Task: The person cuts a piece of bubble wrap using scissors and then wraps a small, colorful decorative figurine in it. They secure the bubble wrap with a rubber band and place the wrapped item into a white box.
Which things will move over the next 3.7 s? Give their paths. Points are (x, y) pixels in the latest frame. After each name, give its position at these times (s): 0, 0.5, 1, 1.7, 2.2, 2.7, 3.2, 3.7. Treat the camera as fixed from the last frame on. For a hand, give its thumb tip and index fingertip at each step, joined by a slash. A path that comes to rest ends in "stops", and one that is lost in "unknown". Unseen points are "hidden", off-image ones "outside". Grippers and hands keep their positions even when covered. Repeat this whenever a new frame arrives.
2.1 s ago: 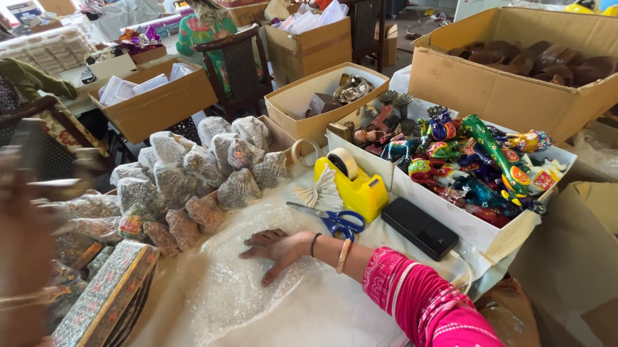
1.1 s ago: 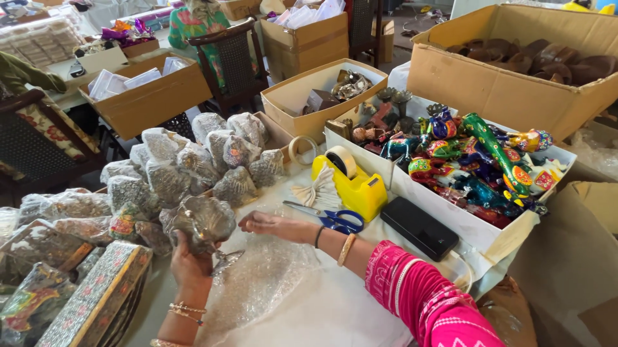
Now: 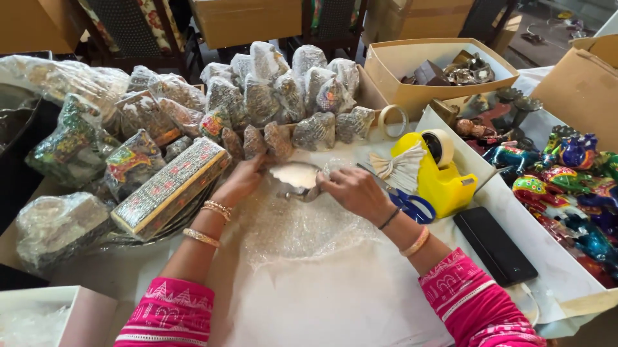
metal peacock dish: (295, 180) (297, 187) (295, 197) (306, 204) (297, 202) (324, 162) (280, 216) (288, 217)
bubble wrap sheet: (299, 222) (299, 227) (300, 229) (307, 228) (293, 231) (264, 226) (303, 212) (313, 209)
left hand: (264, 173)/(271, 163) (254, 176)/(257, 171) (292, 167)/(289, 158) (291, 213)/(303, 187) (259, 169)/(265, 166) (289, 153)/(289, 127) (298, 139)/(296, 152) (315, 131)/(310, 131)
right hand: (331, 184)/(321, 176) (323, 206)/(309, 187) (321, 218)/(298, 205) (335, 169)/(336, 163) (331, 214)/(314, 173) (340, 178)/(327, 149) (307, 213)/(293, 188) (296, 225)/(288, 197)

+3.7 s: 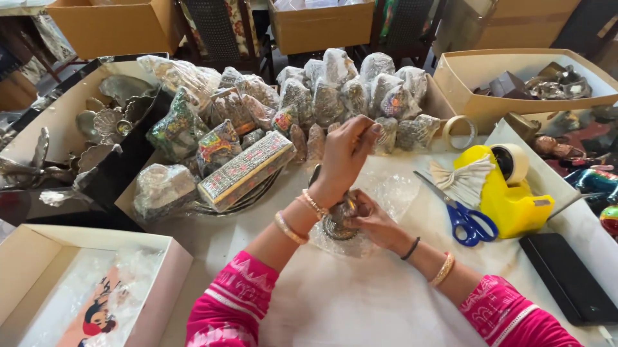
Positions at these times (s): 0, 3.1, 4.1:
bubble wrap sheet: (372, 202) (336, 206) (345, 204)
left hand: (377, 132)/(373, 131) (260, 121)/(262, 114) (348, 226)/(355, 205)
right hand: (346, 223)/(342, 196) (324, 248)/(315, 231) (361, 213)/(350, 199)

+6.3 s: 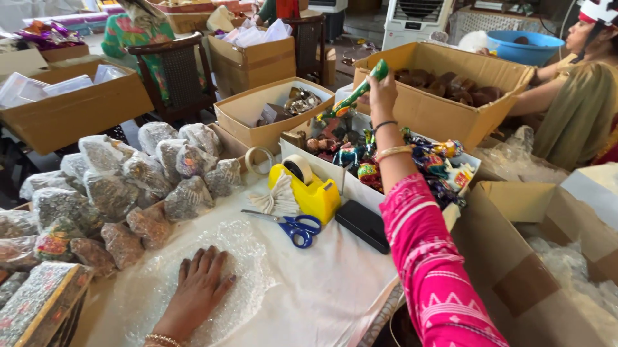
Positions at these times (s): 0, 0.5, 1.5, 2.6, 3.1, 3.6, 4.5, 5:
long green peacock figurine: (354, 93) (340, 114) (333, 122) stops
yellow and blue animal figurine: (446, 149) (446, 149) (444, 141) (441, 124) (409, 130) stops
dark blue camel figurine: (421, 157) (421, 157) (421, 157) (421, 157) (421, 157) (421, 157) (416, 151) (406, 146)
right hand: (367, 77)/(377, 67) (358, 99)/(367, 92) (436, 149)/(434, 139) (431, 133)/(433, 124) (401, 144)/(398, 129) (401, 144)/(410, 144) (429, 138)/(426, 136) (424, 132)/(424, 131)

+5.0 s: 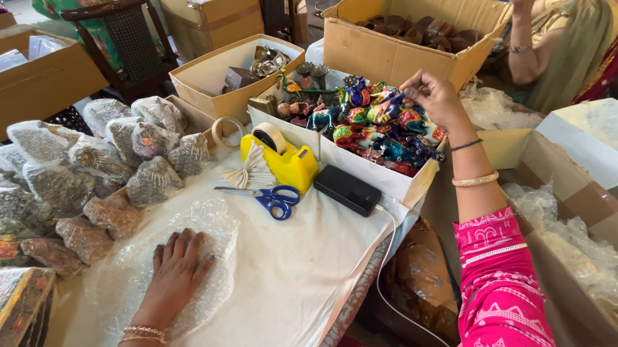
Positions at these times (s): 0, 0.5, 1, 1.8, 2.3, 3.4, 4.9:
dark blue camel figurine: (386, 109) (388, 125) stops
blue elephant figurine: (357, 94) (357, 94) (347, 89) (386, 86) (392, 89) (181, 227) (178, 249)
green elephant figurine: (359, 116) (359, 116) (359, 116) (359, 116) (359, 116) (359, 116) (352, 77)
left hand: (210, 259)/(199, 234) (210, 260)/(198, 234) (210, 265)/(201, 231) (207, 267)/(199, 233) (209, 261)/(198, 234) (173, 225)/(169, 213) (176, 237)/(159, 231)
right hand: (405, 90)/(404, 90) (398, 103)/(403, 95) (340, 101)/(339, 84) (384, 75)/(373, 67) (394, 80)/(386, 70) (204, 223)/(177, 199) (367, 76)/(353, 61)

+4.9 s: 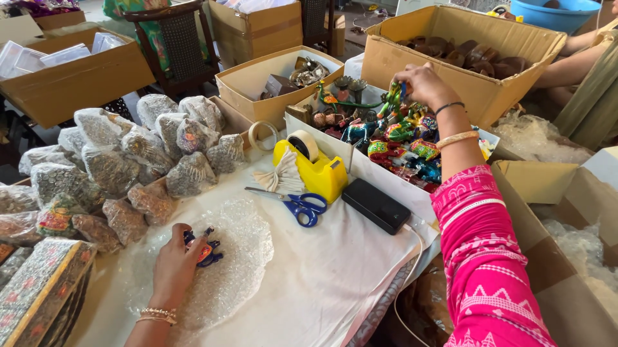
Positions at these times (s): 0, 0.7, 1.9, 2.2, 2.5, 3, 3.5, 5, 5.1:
blue elephant figurine: (203, 250) (201, 234) (230, 186) (349, 83) (407, 100) (413, 136) (407, 146) stops
green elephant figurine: (392, 100) (281, 117) (214, 258) (217, 248) (218, 249) (219, 247) (215, 249) (193, 237) (207, 242)
white cloth rag: (281, 175) (281, 175) (281, 175) (281, 175) (281, 175) (281, 175) (281, 175) (182, 221) (200, 210)
left hand: (203, 238)/(188, 230) (196, 224)/(190, 221) (201, 229)/(190, 212) (223, 253)/(214, 231) (223, 252)/(211, 233) (218, 248)/(212, 231) (209, 250)/(203, 229) (218, 235)/(183, 206) (222, 239)/(189, 205)
right hand: (407, 100)/(394, 84) (295, 129)/(292, 93) (232, 207)/(231, 168) (336, 97)/(350, 69) (394, 99)/(415, 84) (406, 135)/(413, 131) (387, 124)/(404, 115) (190, 236)/(193, 211) (207, 224)/(204, 215)

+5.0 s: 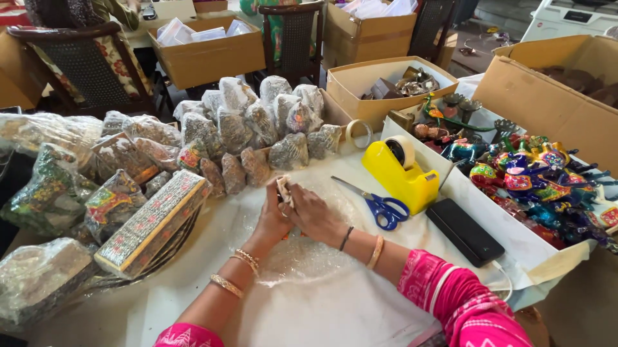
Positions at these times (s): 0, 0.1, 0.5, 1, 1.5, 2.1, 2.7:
green elephant figurine: (285, 207) (297, 215) (296, 214) (293, 203) (287, 191) (302, 207) (274, 187)
white cloth rag: (285, 190) (297, 185) (290, 191) (292, 178) (307, 166) (297, 172) (276, 202)
left hand: (303, 213)/(283, 178) (306, 217)/(289, 179) (307, 216)/(287, 174) (303, 206)/(280, 172) (291, 196)/(269, 171) (308, 209)/(305, 201) (264, 187)/(267, 186)
right hand: (282, 206)/(288, 186) (294, 201)/(293, 192) (295, 199)/(298, 198) (309, 184)/(302, 182) (314, 181)/(302, 183) (318, 174)/(314, 179) (282, 238)/(272, 232)

